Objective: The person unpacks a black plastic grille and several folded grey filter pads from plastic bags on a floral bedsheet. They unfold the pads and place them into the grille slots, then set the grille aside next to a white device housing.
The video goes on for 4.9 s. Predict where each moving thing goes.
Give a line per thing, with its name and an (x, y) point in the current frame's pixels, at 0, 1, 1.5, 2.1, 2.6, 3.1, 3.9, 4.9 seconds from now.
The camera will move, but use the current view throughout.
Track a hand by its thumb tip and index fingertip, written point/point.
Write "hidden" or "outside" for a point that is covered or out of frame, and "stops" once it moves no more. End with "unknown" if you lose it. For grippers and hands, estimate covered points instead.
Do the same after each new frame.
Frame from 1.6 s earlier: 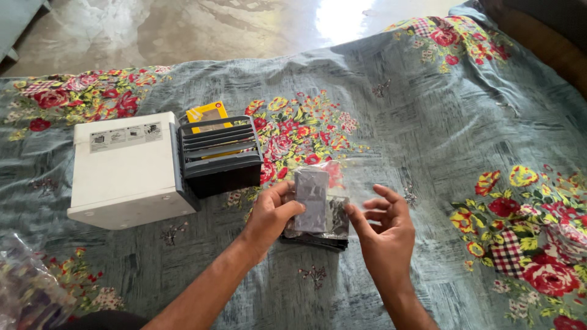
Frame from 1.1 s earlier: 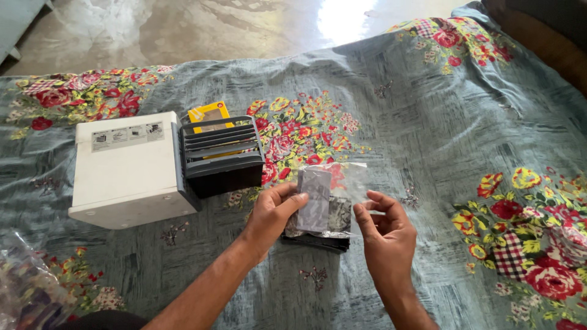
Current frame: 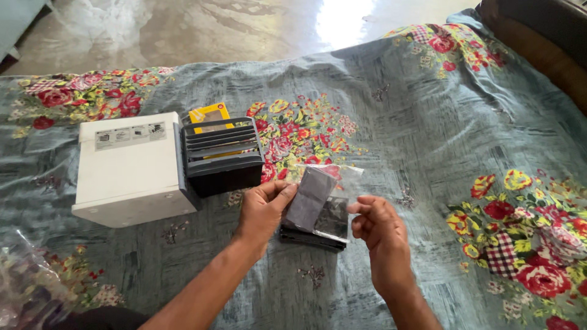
clear plastic pad bag: (325, 202) (321, 202) (318, 199) (316, 201) (314, 196) (315, 207) (315, 218) (282, 195)
stack of grey filter pads: (309, 199) (309, 198) (313, 200) (318, 202) (309, 199) (315, 210) (316, 222) (357, 214)
left hand: (292, 187)/(300, 191) (292, 186)/(292, 191) (296, 190)/(294, 190) (300, 193)/(307, 185) (291, 192)/(299, 186) (306, 197)/(311, 191) (309, 205)/(312, 208) (271, 184)/(280, 176)
right hand: (373, 207)/(360, 200) (356, 211)/(351, 200) (343, 214)/(341, 205) (348, 214)/(355, 204) (354, 213)/(355, 203) (344, 214)/(343, 204) (343, 217)/(338, 208) (385, 201)/(378, 198)

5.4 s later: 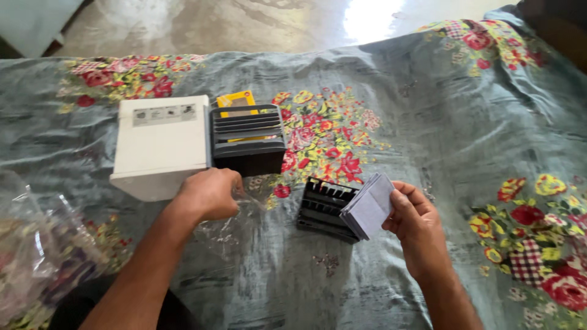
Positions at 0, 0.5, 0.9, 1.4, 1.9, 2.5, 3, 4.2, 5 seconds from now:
clear plastic pad bag: (229, 225) (125, 250) (146, 239) stops
stack of grey filter pads: (370, 207) (358, 210) (352, 214) (333, 222) (333, 208) (330, 207) (330, 209) (322, 209) (311, 206)
single grey filter pad: hidden hidden hidden hidden hidden hidden hidden (327, 209) (357, 214)
left hand: (225, 204)/(237, 191) (144, 233)/(145, 219) (159, 219)/(152, 202) (331, 203)/(348, 210) (325, 194)/(331, 191) (325, 195)/(334, 190) (322, 195)/(337, 194) (323, 190)/(331, 191) (316, 195)/(323, 194)
right hand: (397, 193)/(387, 187) (387, 197)/(378, 191) (381, 200)/(371, 193) (356, 209)/(353, 197) (338, 226)/(353, 204) (325, 228)/(346, 200) (341, 222)/(346, 209) (339, 226)/(343, 222) (367, 227)/(368, 227)

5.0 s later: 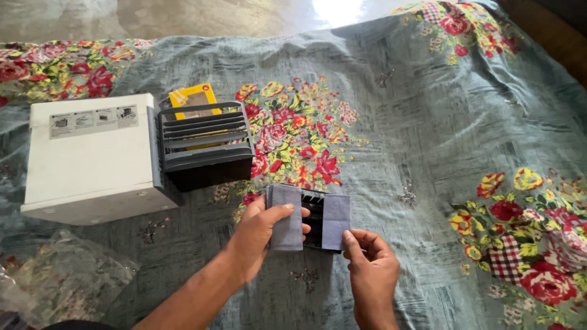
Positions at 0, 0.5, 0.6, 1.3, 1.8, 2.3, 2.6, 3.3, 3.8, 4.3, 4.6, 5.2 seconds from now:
stack of grey filter pads: (285, 218) (286, 219) (286, 219) (290, 223) (296, 229) (295, 229) (285, 219) (291, 215) (288, 216) (278, 214) (273, 207) (284, 217)
single grey filter pad: (336, 221) (334, 221) (332, 219) (328, 219) (327, 218) (328, 218) (328, 220) (326, 209) stops
left hand: (290, 206)/(298, 204) (291, 208)/(299, 203) (291, 207)/(299, 202) (297, 213)/(303, 204) (303, 221)/(310, 212) (303, 220)/(310, 211) (280, 200)/(296, 196) (278, 193)/(303, 200) (282, 194)/(293, 187) (289, 202)/(295, 196) (277, 193)/(282, 186) (285, 211)/(290, 204)
right hand: (347, 235)/(348, 235) (346, 235)/(346, 235) (347, 234)/(347, 233) (336, 229)/(341, 225) (335, 217)/(341, 195) (332, 215)/(339, 194) (316, 233)/(331, 204) (296, 235)/(308, 219) (297, 236)/(314, 212) (313, 225)/(319, 210) (321, 220)/(324, 206) (315, 221)/(319, 211)

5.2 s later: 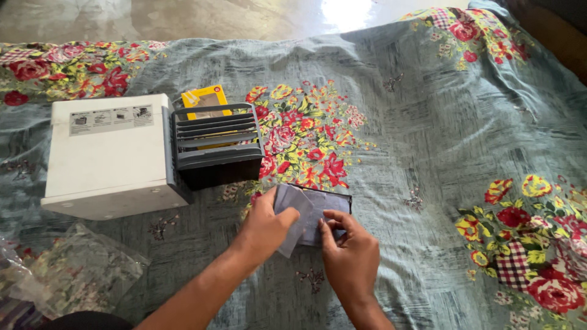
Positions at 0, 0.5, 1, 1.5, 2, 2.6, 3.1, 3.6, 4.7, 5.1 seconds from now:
black plastic grille: (321, 215) (321, 215) (321, 215) (321, 215) (321, 215) (321, 215) (321, 215) (310, 211) (319, 221) (322, 224)
stack of grey filter pads: (292, 218) (276, 204) (273, 207) (273, 207) (283, 211) (281, 206) (274, 205) (284, 201) (297, 214) (298, 214)
single grey filter pad: (338, 208) (338, 208) (338, 208) (338, 208) (338, 208) (338, 208) (338, 208) (343, 213) (341, 225) (343, 230)
left hand: (293, 212)/(297, 205) (276, 197)/(281, 188) (272, 199)/(276, 195) (274, 198)/(278, 194) (292, 201)/(291, 193) (285, 190)/(287, 189) (278, 189)/(283, 189) (276, 185)/(277, 175) (292, 201)/(286, 183) (289, 194)/(278, 185)
right hand: (322, 222)/(327, 212) (305, 247)/(308, 227) (302, 240)/(302, 231) (304, 242)/(306, 238) (296, 231)/(304, 215) (312, 223)/(316, 211) (317, 235)/(359, 182) (330, 246)/(364, 169) (331, 253)/(350, 185) (329, 257)/(350, 184)

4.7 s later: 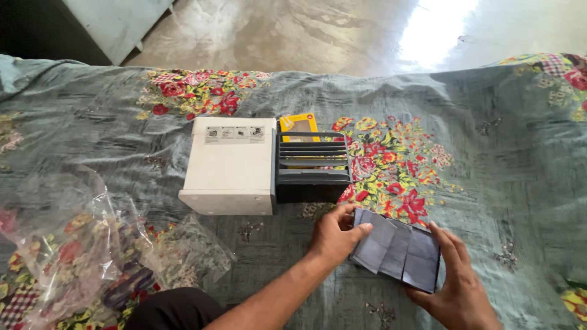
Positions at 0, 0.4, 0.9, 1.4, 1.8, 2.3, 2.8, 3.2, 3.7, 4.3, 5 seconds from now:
single grey filter pad: (422, 259) (425, 264) (427, 247) stops
left hand: (369, 226)/(363, 207) (370, 219)/(357, 209) (236, 163)/(229, 140) (242, 182)/(241, 152) (244, 178)/(239, 151) (245, 176)/(241, 149) (247, 176)/(242, 148) (248, 177)/(243, 149) (253, 184)/(256, 155) (352, 259)/(368, 234) (378, 241)/(355, 202)
right hand: (405, 287)/(433, 220) (404, 291)/(436, 219) (277, 205)/(287, 164) (259, 178)/(266, 143) (255, 177)/(263, 141) (256, 179)/(262, 140) (257, 180)/(262, 142) (259, 179)/(262, 144) (281, 194)/(288, 162) (381, 259)/(396, 224) (395, 275)/(414, 240)

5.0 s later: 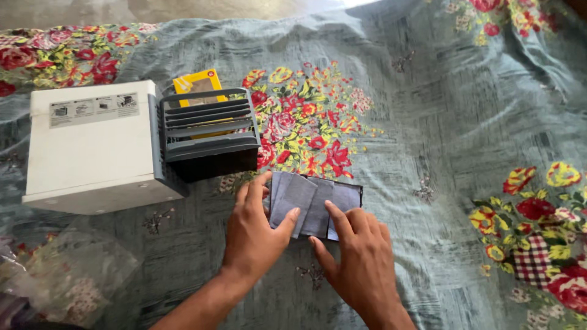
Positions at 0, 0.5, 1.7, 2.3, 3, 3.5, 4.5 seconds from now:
stack of grey filter pads: (291, 203) (321, 200) (400, 210) (388, 212) (375, 211) (387, 217) (380, 206)
single grey filter pad: (347, 205) (347, 205) (347, 205) (347, 205) (350, 208) (390, 203) hidden
single grey filter pad: (319, 209) (336, 200) (366, 205) hidden hidden hidden hidden
left hand: (295, 209)/(266, 171) (315, 214)/(301, 176) (356, 216)/(351, 216) (343, 206)/(331, 200) (341, 202)/(333, 200) (383, 192)/(375, 194) (291, 198)/(281, 178)
right hand: (315, 242)/(330, 203) (336, 222)/(357, 188) (414, 207)/(411, 182) (402, 208)/(398, 214) (385, 207)/(391, 201) (399, 198)/(390, 189) (368, 215)/(370, 209)

